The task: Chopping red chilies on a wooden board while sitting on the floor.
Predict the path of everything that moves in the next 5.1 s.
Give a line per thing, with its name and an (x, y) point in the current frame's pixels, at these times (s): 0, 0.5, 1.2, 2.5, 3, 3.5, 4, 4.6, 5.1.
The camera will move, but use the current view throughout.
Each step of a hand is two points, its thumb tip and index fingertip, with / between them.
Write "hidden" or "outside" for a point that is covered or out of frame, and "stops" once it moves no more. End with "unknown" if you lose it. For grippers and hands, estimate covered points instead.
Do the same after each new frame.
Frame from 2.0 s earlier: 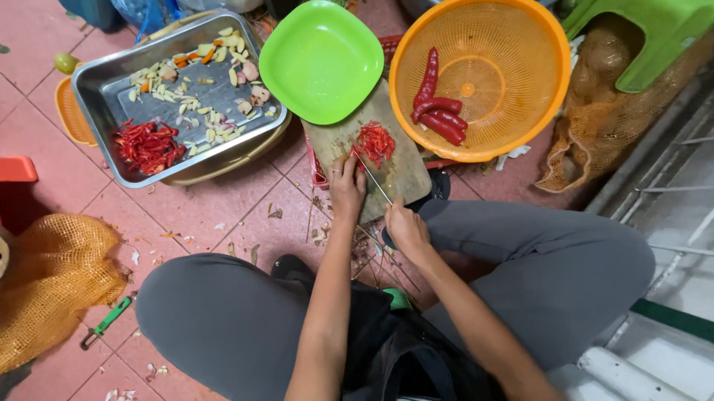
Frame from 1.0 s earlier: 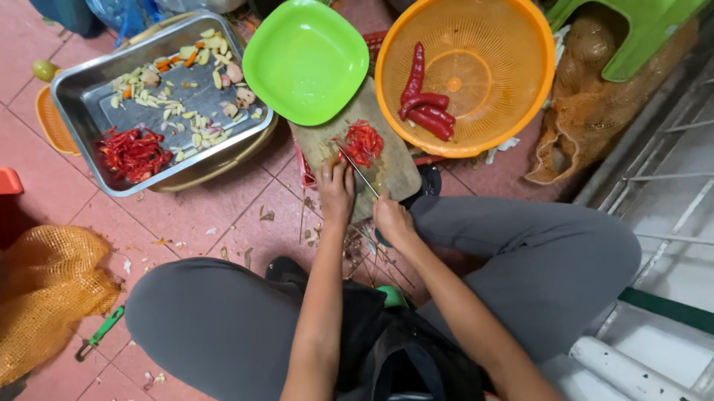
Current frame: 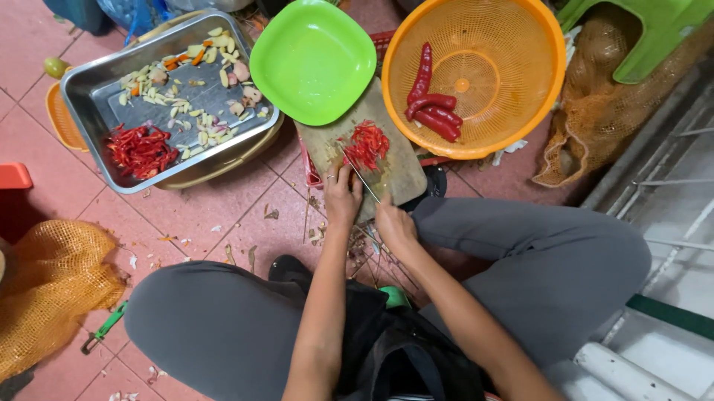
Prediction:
yellow-handled knife: (370, 192) (381, 199) (380, 202) (390, 211) (378, 196) (371, 194) (372, 188) (376, 185) (368, 185)
right hand: (379, 203)/(388, 204) (385, 209)/(397, 211) (384, 212)/(395, 213) (394, 218)/(405, 216) (389, 221)/(377, 187) (387, 223)/(374, 189) (385, 218)/(374, 184) (386, 209)/(376, 176) (380, 208)/(370, 175)

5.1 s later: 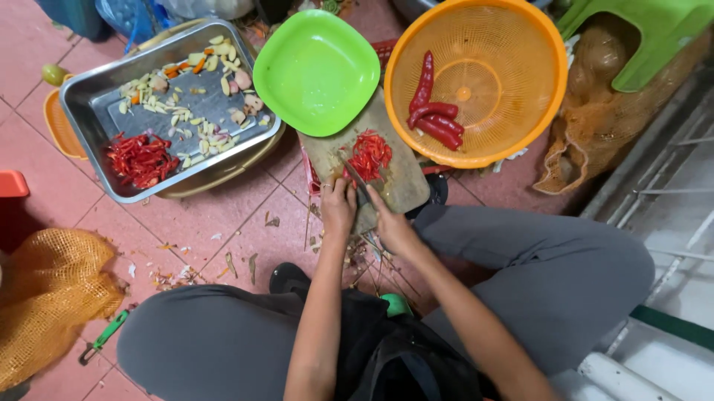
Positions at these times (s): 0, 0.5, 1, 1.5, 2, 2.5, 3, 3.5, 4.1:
yellow-handled knife: (370, 194) (370, 208) (380, 206) (370, 200) (368, 204) (374, 207) (379, 216) (369, 207) (441, 196)
left hand: (351, 184)/(348, 179) (351, 187)/(349, 182) (349, 185)/(346, 181) (347, 186)/(345, 183) (346, 186)/(345, 183) (345, 188)/(344, 184) (345, 186)/(344, 182) (343, 188)/(343, 183) (395, 181)/(379, 134)
right hand: (382, 217)/(372, 185) (385, 233)/(371, 198) (393, 234)/(382, 200) (383, 229)/(371, 193) (378, 230)/(368, 195) (386, 235)/(376, 202) (393, 242)/(384, 210) (380, 231)/(371, 197) (443, 211)/(449, 175)

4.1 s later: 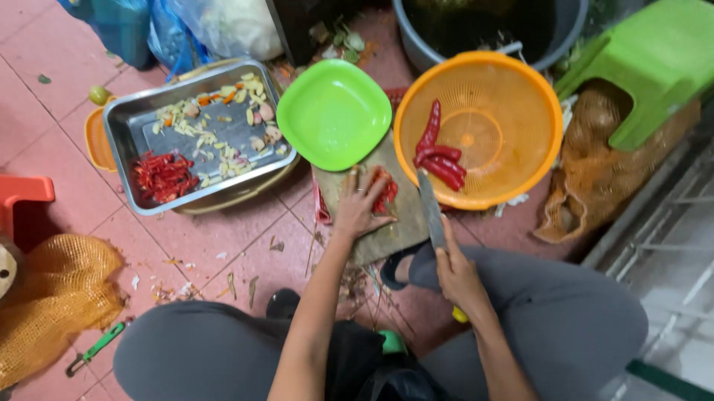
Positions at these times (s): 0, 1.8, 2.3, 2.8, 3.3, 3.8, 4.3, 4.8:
yellow-handled knife: (438, 236) hidden (398, 198) (368, 242) (354, 271) (361, 260) (389, 225) (389, 224)
pile of sliced red chili: (382, 190) (165, 151) (152, 165) stops
small red chili scraps: hidden (361, 192) (361, 192) (356, 205) (340, 239) (278, 244) hidden hidden
left hand: (395, 218)/(384, 173) (158, 133)/(136, 128) (294, 171)/(291, 161) (306, 219)/(314, 215) (326, 232)/(342, 229) (263, 231)/(271, 226) (240, 129)/(213, 111) (464, 175)/(467, 172)

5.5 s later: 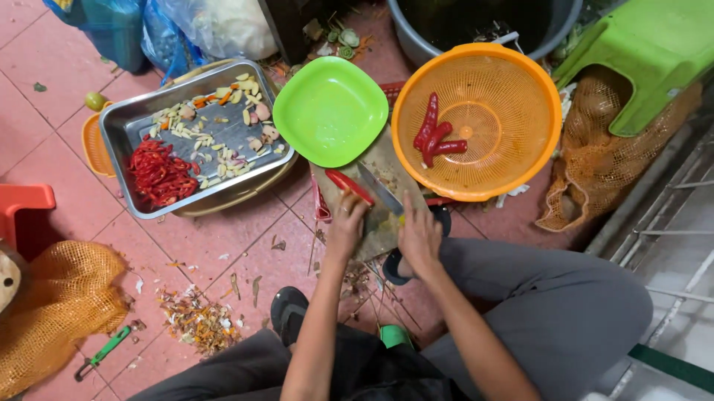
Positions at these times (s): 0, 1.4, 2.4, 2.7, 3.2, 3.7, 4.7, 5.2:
yellow-handled knife: (395, 205) (394, 196) (394, 196) (394, 196) (394, 196) (394, 196) (397, 206) (397, 224)
red chili pepper: (349, 187) (357, 195) (351, 203) (350, 200) (355, 209) (341, 204) (357, 205) (355, 198)
red chili pepper: (448, 147) (448, 147) (448, 147) (446, 146) (347, 190) (334, 192) (364, 198) (361, 192)
curved red chili pepper: (435, 138) (449, 150) (452, 117) (469, 95) stops
left hand: (359, 214)/(363, 201) (360, 190)/(347, 190) (346, 198)/(351, 198) (347, 195)/(352, 196) (347, 198)/(344, 184) (343, 204)/(340, 188) (370, 212)/(357, 199) (361, 203)/(358, 195)
right hand: (403, 225)/(412, 190) (459, 159)/(463, 147) (447, 145)/(464, 135) (455, 148)/(457, 141) (352, 203)/(358, 184) (353, 206)/(351, 197) (409, 228)/(415, 210) (399, 237)/(408, 236)

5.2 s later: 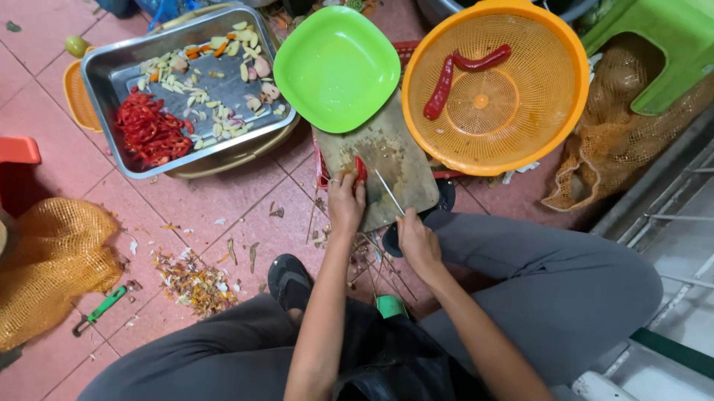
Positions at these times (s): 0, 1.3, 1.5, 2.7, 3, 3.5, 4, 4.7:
yellow-handled knife: (398, 206) (381, 190) (396, 202) (388, 201) (382, 190) (386, 196) (395, 209) (384, 195)
red chili pepper: (360, 170) (371, 170) (373, 171) (376, 175) (378, 170) (379, 171) (374, 179) (373, 177)
right hand: (399, 218)/(409, 217) (391, 201)/(397, 204) (403, 215)/(407, 215) (396, 234)/(386, 196) (391, 220)/(378, 184) (395, 230)/(383, 193) (399, 236)/(392, 201) (390, 227)/(382, 190)

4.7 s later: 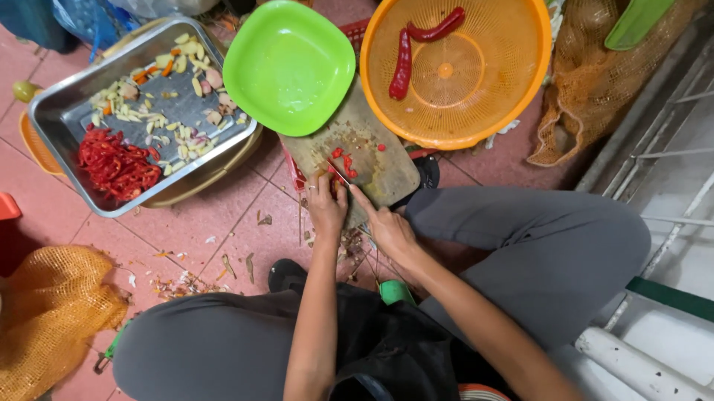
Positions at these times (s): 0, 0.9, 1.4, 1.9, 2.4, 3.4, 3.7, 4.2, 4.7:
right hand: (372, 220)/(356, 184) (375, 221)/(364, 191) (375, 222)/(364, 191) (375, 211)/(366, 180) (374, 222)/(359, 192) (371, 225)/(356, 191) (365, 215)/(348, 183) (369, 226)/(355, 192) (375, 231)/(363, 198)

